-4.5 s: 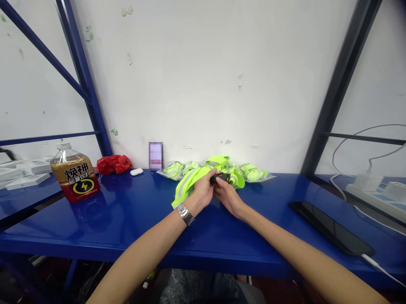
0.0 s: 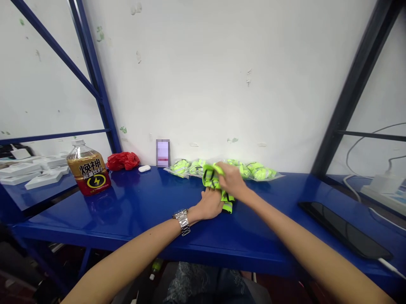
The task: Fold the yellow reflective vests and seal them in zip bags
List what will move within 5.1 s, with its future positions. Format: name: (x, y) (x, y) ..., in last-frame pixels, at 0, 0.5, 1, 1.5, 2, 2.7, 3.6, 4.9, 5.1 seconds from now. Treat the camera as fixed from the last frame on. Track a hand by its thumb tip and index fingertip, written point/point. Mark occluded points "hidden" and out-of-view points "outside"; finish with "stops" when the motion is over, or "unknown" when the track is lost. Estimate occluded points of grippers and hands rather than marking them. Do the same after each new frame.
left hand: (225, 201)/(224, 195) (221, 202)/(219, 198) (219, 206)/(217, 204) (223, 204)/(224, 194) (218, 202)/(215, 196) (217, 216)/(217, 205) (216, 201)/(215, 204) (218, 211)/(223, 197) (216, 207)/(222, 197)
right hand: (220, 173)/(214, 171) (224, 162)/(222, 161) (219, 165)/(221, 165) (208, 197)/(199, 184) (215, 204)/(211, 184) (217, 213)/(209, 191) (225, 200)/(223, 203) (226, 195)/(225, 201) (224, 209)/(220, 194)

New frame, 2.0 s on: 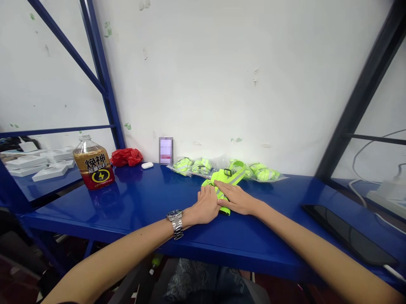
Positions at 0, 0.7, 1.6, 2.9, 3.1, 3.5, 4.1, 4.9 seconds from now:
left hand: (220, 201)/(217, 195) (219, 215)/(219, 204) (218, 200)/(217, 202) (220, 209)/(226, 196) (218, 206)/(225, 196) (215, 204)/(222, 195) (210, 195)/(217, 188) (225, 214)/(223, 199)
right hand: (218, 203)/(213, 182) (219, 212)/(212, 189) (227, 200)/(225, 202) (229, 194)/(227, 200) (226, 208)/(222, 193) (232, 197)/(229, 197) (226, 194)/(223, 186) (225, 190)/(223, 189)

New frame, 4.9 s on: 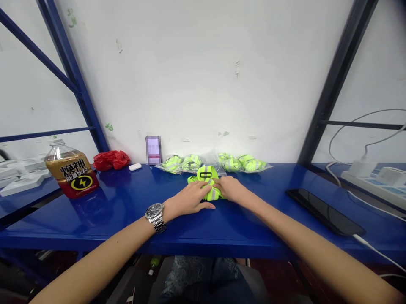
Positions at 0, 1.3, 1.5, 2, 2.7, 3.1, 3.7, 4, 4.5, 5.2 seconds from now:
yellow reflective vest: (208, 182) (211, 188) (213, 190) (212, 187) (214, 186) (208, 187) (204, 186) (209, 182) (210, 176) (218, 170)
left hand: (215, 207)/(213, 193) (199, 197)/(212, 184) (200, 192)/(208, 186) (200, 180)/(206, 178) (217, 203)/(213, 178) (204, 204)/(209, 181) (202, 198)/(206, 176) (206, 195)/(208, 172) (210, 188)/(208, 167) (222, 187)/(213, 161)
right hand: (215, 184)/(214, 183) (221, 188)/(218, 189) (218, 181)/(218, 186) (215, 175)/(213, 174) (213, 175)/(213, 174) (206, 196)/(205, 174) (210, 196)/(202, 175) (213, 189)/(206, 174) (215, 180)/(209, 165) (209, 178)/(211, 165)

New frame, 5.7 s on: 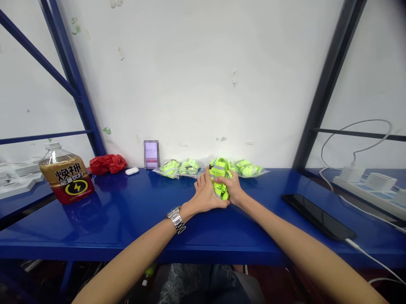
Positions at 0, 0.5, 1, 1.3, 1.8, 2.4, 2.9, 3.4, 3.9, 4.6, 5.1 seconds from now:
yellow reflective vest: (220, 178) (221, 185) (220, 183) (218, 183) (205, 170) (202, 169) (209, 175) (211, 177) (226, 168) (233, 164) (231, 166)
clear zip bag: hidden hidden hidden hidden hidden hidden hidden hidden (208, 173) (221, 185) (181, 179)
left hand: (229, 204)/(210, 166) (224, 181)/(223, 173) (221, 177)/(218, 172) (220, 178)/(215, 169) (207, 170)/(200, 165) (205, 168)/(196, 163) (216, 173)/(210, 166) (214, 176)/(206, 166) (208, 176)/(207, 168) (225, 202)/(221, 197) (208, 180)/(198, 187)
right hand: (215, 179)/(218, 172) (225, 183)/(215, 178) (221, 181)/(211, 179) (220, 182)/(213, 171) (207, 178)/(212, 164) (210, 177)/(222, 161) (211, 179)/(208, 172) (209, 189)/(206, 179) (220, 176)/(220, 173) (227, 170)/(228, 167) (227, 173)/(226, 172)

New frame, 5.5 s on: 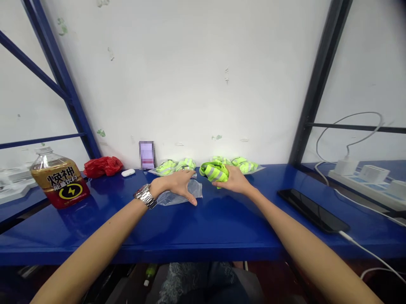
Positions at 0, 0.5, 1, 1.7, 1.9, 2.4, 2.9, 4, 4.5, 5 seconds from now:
yellow reflective vest: (214, 172) (212, 173) (210, 174) (205, 182) (205, 185) (202, 186) (201, 187) (205, 189) (205, 191) (201, 193)
left hand: (197, 204)/(199, 175) (197, 191)/(192, 164) (201, 201)/(197, 163) (204, 196)/(198, 158) (206, 197)/(200, 159) (201, 174)/(196, 176) (197, 176)/(192, 178) (206, 199)/(207, 168) (206, 201)/(207, 166) (199, 205)/(204, 168)
right hand: (213, 184)/(217, 174) (219, 180)/(221, 164) (224, 180)/(217, 164) (217, 182)/(207, 173) (215, 183)/(205, 175) (215, 180)/(206, 176) (214, 181)/(205, 177) (213, 184)/(205, 178) (213, 193)/(202, 182) (207, 198)/(203, 191)

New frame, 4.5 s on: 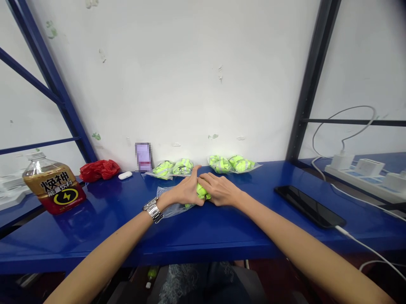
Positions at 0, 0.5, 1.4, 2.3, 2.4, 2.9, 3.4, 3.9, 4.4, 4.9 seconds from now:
yellow reflective vest: (202, 191) (198, 193) (197, 194) (203, 191) (200, 189) (195, 183) (186, 184) (185, 183) (188, 186) (187, 187)
clear zip bag: (177, 198) (173, 198) (173, 189) (182, 181) (182, 181) (186, 183) (189, 184) (191, 183) (191, 186) (191, 187)
left hand: (203, 202)/(203, 166) (196, 206)/(200, 168) (192, 205)/(193, 189) (200, 194)/(204, 180) (206, 195)/(207, 182) (201, 196)/(204, 177) (207, 197)/(215, 173) (206, 193)/(201, 164) (212, 198)/(218, 175) (211, 200)/(222, 179)
right hand: (210, 193)/(199, 183) (204, 198)/(200, 191) (202, 201)/(201, 193) (202, 190)/(205, 193) (202, 189)/(207, 191) (201, 195)/(199, 190) (207, 191)/(204, 192) (200, 183)/(202, 165) (205, 180)/(208, 182) (205, 185)/(211, 184)

